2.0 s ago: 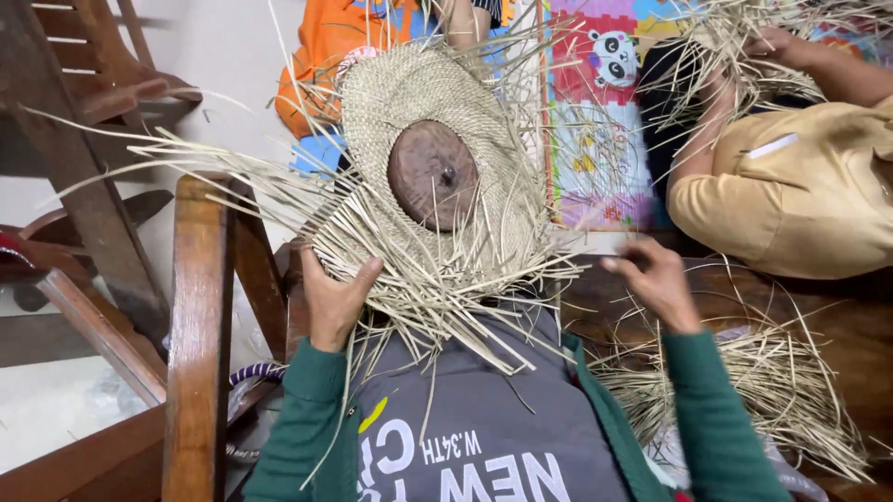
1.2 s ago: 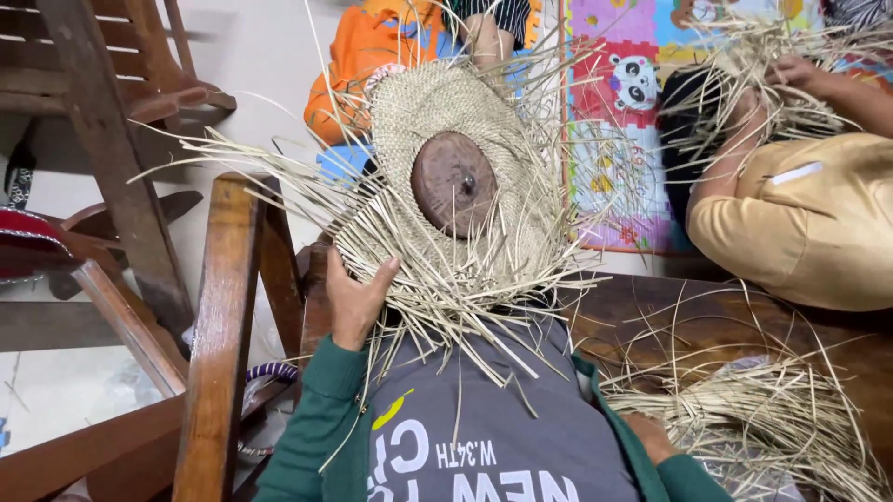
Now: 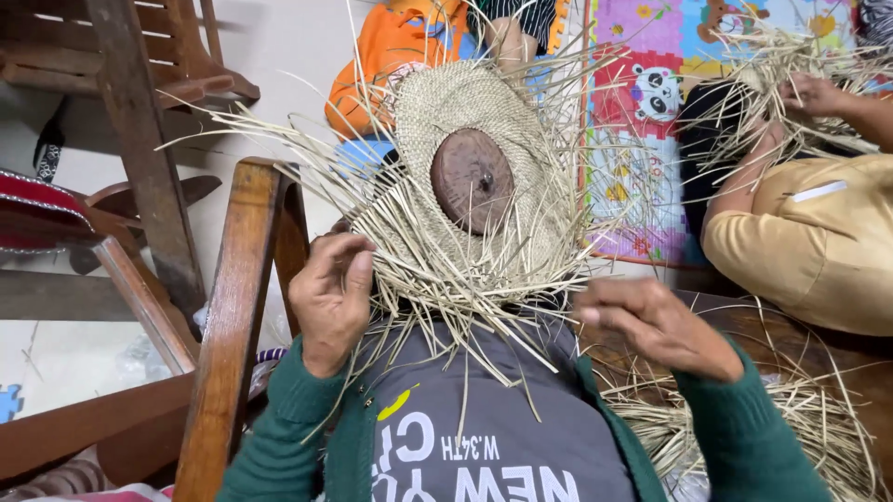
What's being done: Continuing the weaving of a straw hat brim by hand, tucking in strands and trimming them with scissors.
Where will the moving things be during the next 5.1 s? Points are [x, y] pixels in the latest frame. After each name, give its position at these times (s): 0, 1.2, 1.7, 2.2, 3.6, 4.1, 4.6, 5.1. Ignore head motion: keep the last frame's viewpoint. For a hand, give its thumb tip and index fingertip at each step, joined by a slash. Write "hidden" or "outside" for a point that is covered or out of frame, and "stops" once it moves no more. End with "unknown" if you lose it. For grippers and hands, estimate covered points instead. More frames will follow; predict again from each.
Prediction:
woven straw hat on wooden form: [470, 192] [470, 192] [470, 192] [470, 192] [470, 192] [470, 192] [470, 192] [453, 215]
single straw strand: [474, 283] [389, 171] [426, 229] [436, 262] [488, 215] [510, 224] [373, 233] [311, 264]
left hand: [376, 253]/[373, 239] [117, 236]/[121, 225] [375, 251]/[383, 240] [383, 307]/[391, 309] [375, 260]/[383, 256] [328, 279]/[328, 274] [342, 262]/[352, 262] [239, 281]/[232, 272]
right hand: [582, 315]/[582, 332] [648, 121]/[645, 130] [484, 190]/[465, 179] [489, 209]/[485, 213] [609, 158]/[616, 151] [740, 134]/[738, 129] [394, 228]/[390, 216] [374, 247]/[373, 244]

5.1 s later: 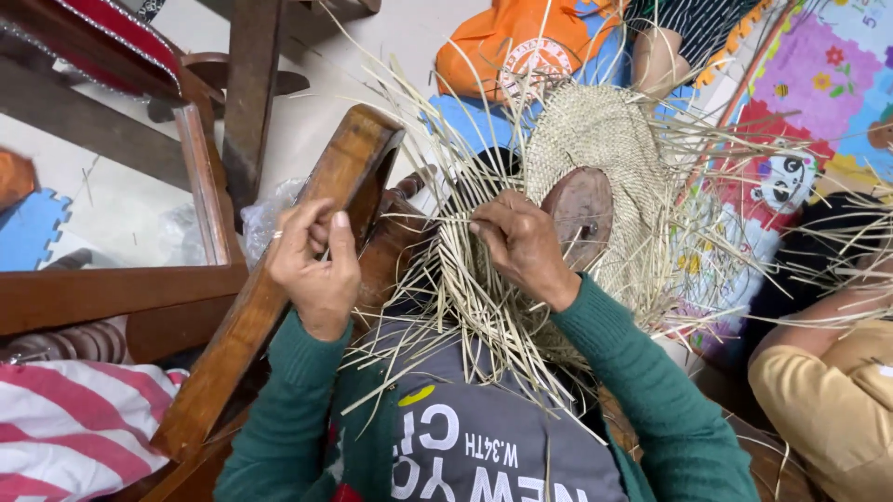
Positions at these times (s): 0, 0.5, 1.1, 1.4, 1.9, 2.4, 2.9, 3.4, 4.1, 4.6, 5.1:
woven straw hat on wooden form: [569, 226] [580, 225] [571, 239] [574, 235] [568, 238] [567, 232] [577, 238] [564, 239] stops
single straw strand: [412, 218] [476, 209] [518, 209] hidden hidden hidden hidden hidden hidden hidden hidden
left hand: [342, 210]/[339, 198] [457, 216]/[455, 217] [476, 217]/[447, 245] [491, 213]/[471, 226] [487, 218]/[470, 215] [480, 218]/[481, 213] [487, 215]/[481, 216] [481, 224]/[477, 218] [493, 217]/[483, 214] [500, 212]/[479, 206] [505, 197]/[465, 190]
right hand: [475, 223]/[475, 220] [506, 209]/[504, 209] [562, 197]/[568, 187] [523, 230]/[531, 195] [500, 237]/[510, 201] [483, 199]/[478, 191] [503, 214]/[501, 213] [497, 200]/[494, 210] [500, 209]/[495, 207] [521, 230]/[502, 220] [490, 247]/[488, 245]

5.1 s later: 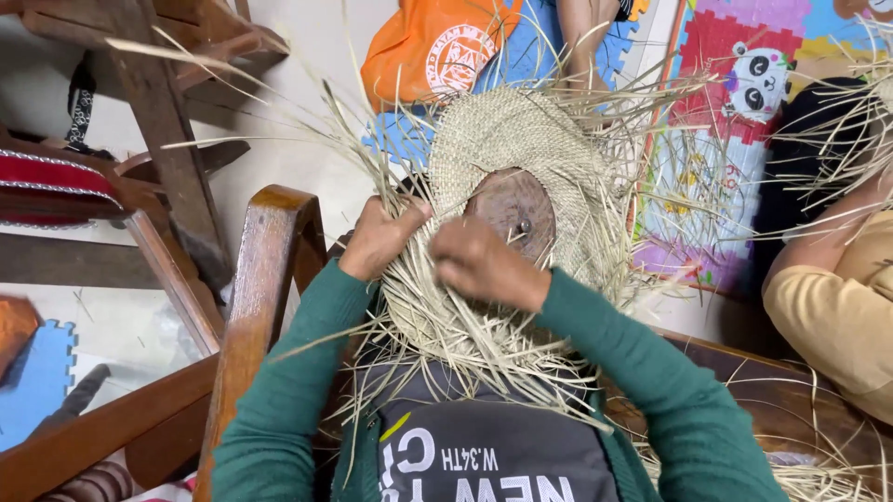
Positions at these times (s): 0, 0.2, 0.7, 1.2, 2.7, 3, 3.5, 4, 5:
single straw strand: hidden hidden hidden hidden [459, 326] [445, 326] [493, 286] [463, 289] [480, 273]
left hand: [436, 207]/[403, 207] [438, 214]/[418, 210] [439, 206]/[424, 215] [434, 211]/[411, 226] [437, 313]/[447, 304] [425, 313]/[433, 296] [396, 324]/[405, 322] [370, 302]/[384, 302] [390, 312]/[402, 305]
right hand: [435, 261]/[432, 260] [456, 244]/[457, 247] [481, 285]/[466, 276] [521, 424]/[509, 415] [477, 324]/[470, 326] [462, 326]/[454, 326] [597, 256]/[585, 255] [759, 322]/[749, 301] [579, 444]/[605, 424]

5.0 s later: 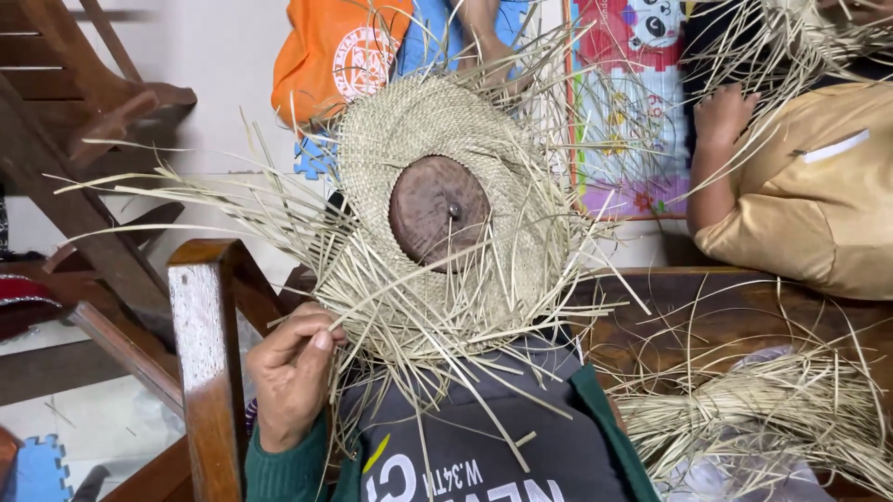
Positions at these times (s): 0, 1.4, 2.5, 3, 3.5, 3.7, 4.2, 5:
woven straw hat on wooden form: [440, 218] [440, 218] [440, 218] [440, 218] [440, 218] [440, 218] [432, 227] [415, 236]
black scissors: hidden [549, 335] [532, 358] [623, 368] hidden hidden hidden hidden
single straw strand: [412, 275] [439, 265] [445, 284] [445, 274] [449, 332] [392, 337] [331, 273] hidden
left hand: [332, 338]/[342, 327] [434, 308]/[446, 275] [448, 344]/[465, 298] [394, 311]/[395, 291] [365, 365]/[375, 351] [368, 352]/[382, 346] [311, 303]/[283, 298] [308, 300]/[300, 291]
right hand: [572, 408]/[591, 382] [571, 386]/[539, 322] [543, 390]/[521, 342] [610, 386]/[622, 369] [606, 301]/[611, 274] [424, 329]/[400, 312] [353, 250]/[336, 249] [261, 280]/[257, 288]

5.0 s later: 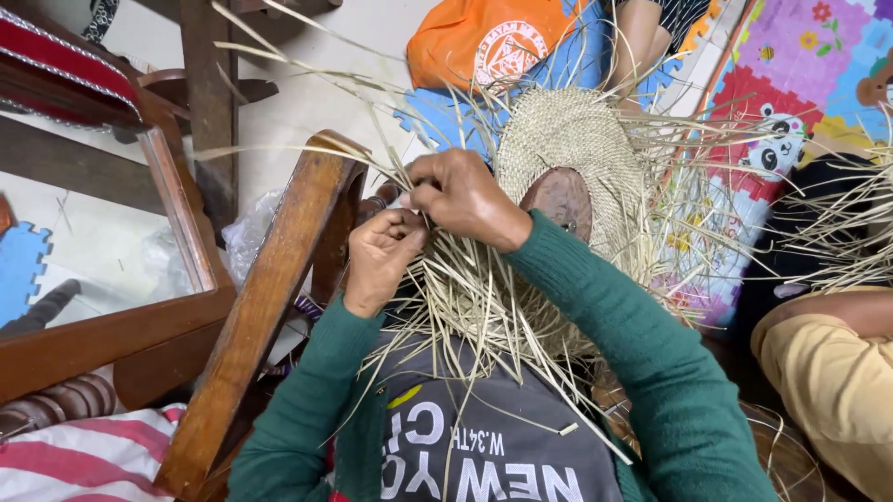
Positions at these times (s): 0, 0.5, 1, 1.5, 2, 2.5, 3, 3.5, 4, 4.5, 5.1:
left hand: [426, 231]/[422, 221] [435, 229]/[430, 245] [424, 240]/[425, 250] [413, 242]/[409, 235] [410, 239]/[416, 248] [411, 253]/[422, 252] [418, 249]/[418, 254] [413, 238]/[421, 237] [426, 230]/[428, 236] stops
right hand: [416, 194]/[409, 199] [489, 221]/[463, 204] [466, 226]/[443, 221] [443, 243]/[443, 233] [440, 247]/[442, 238] [422, 259]/[414, 244] [413, 242]/[417, 239] [443, 262]/[425, 240] [423, 225]/[424, 215] [422, 222]/[420, 214] [434, 207]/[432, 203]

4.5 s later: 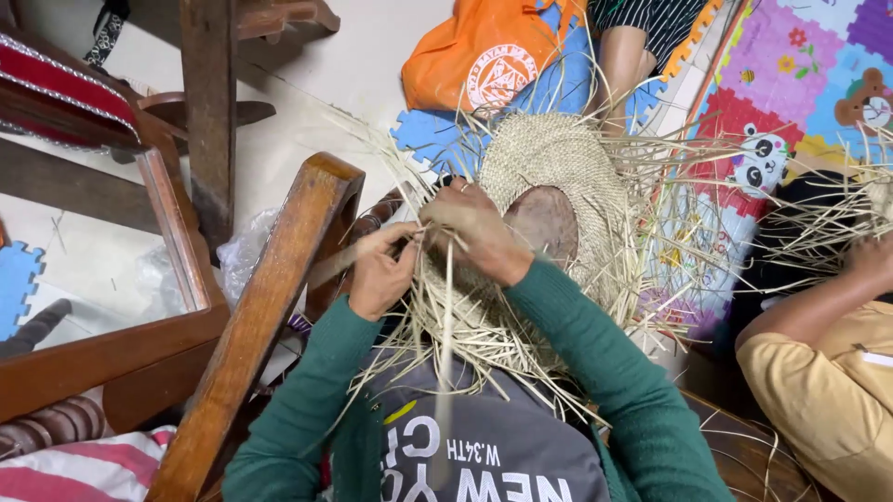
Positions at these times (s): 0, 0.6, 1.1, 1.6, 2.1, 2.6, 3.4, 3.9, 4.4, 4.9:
left hand: [421, 240]/[424, 237] [422, 236]/[424, 238] [424, 237]/[427, 230] [432, 237]/[434, 237] [436, 226]/[439, 231] [429, 230]/[434, 227] [431, 229]/[438, 237] [437, 229]/[440, 231] [433, 227]/[439, 238] [443, 230]/[441, 233]
right hand: [422, 230]/[420, 222] [434, 215]/[432, 212] [435, 227]/[434, 220] [425, 225]/[426, 215] [436, 238]/[438, 232] [436, 220]/[445, 223] [430, 222]/[436, 211] [455, 251]/[449, 242] [448, 243]/[444, 233] [448, 226]/[451, 221]

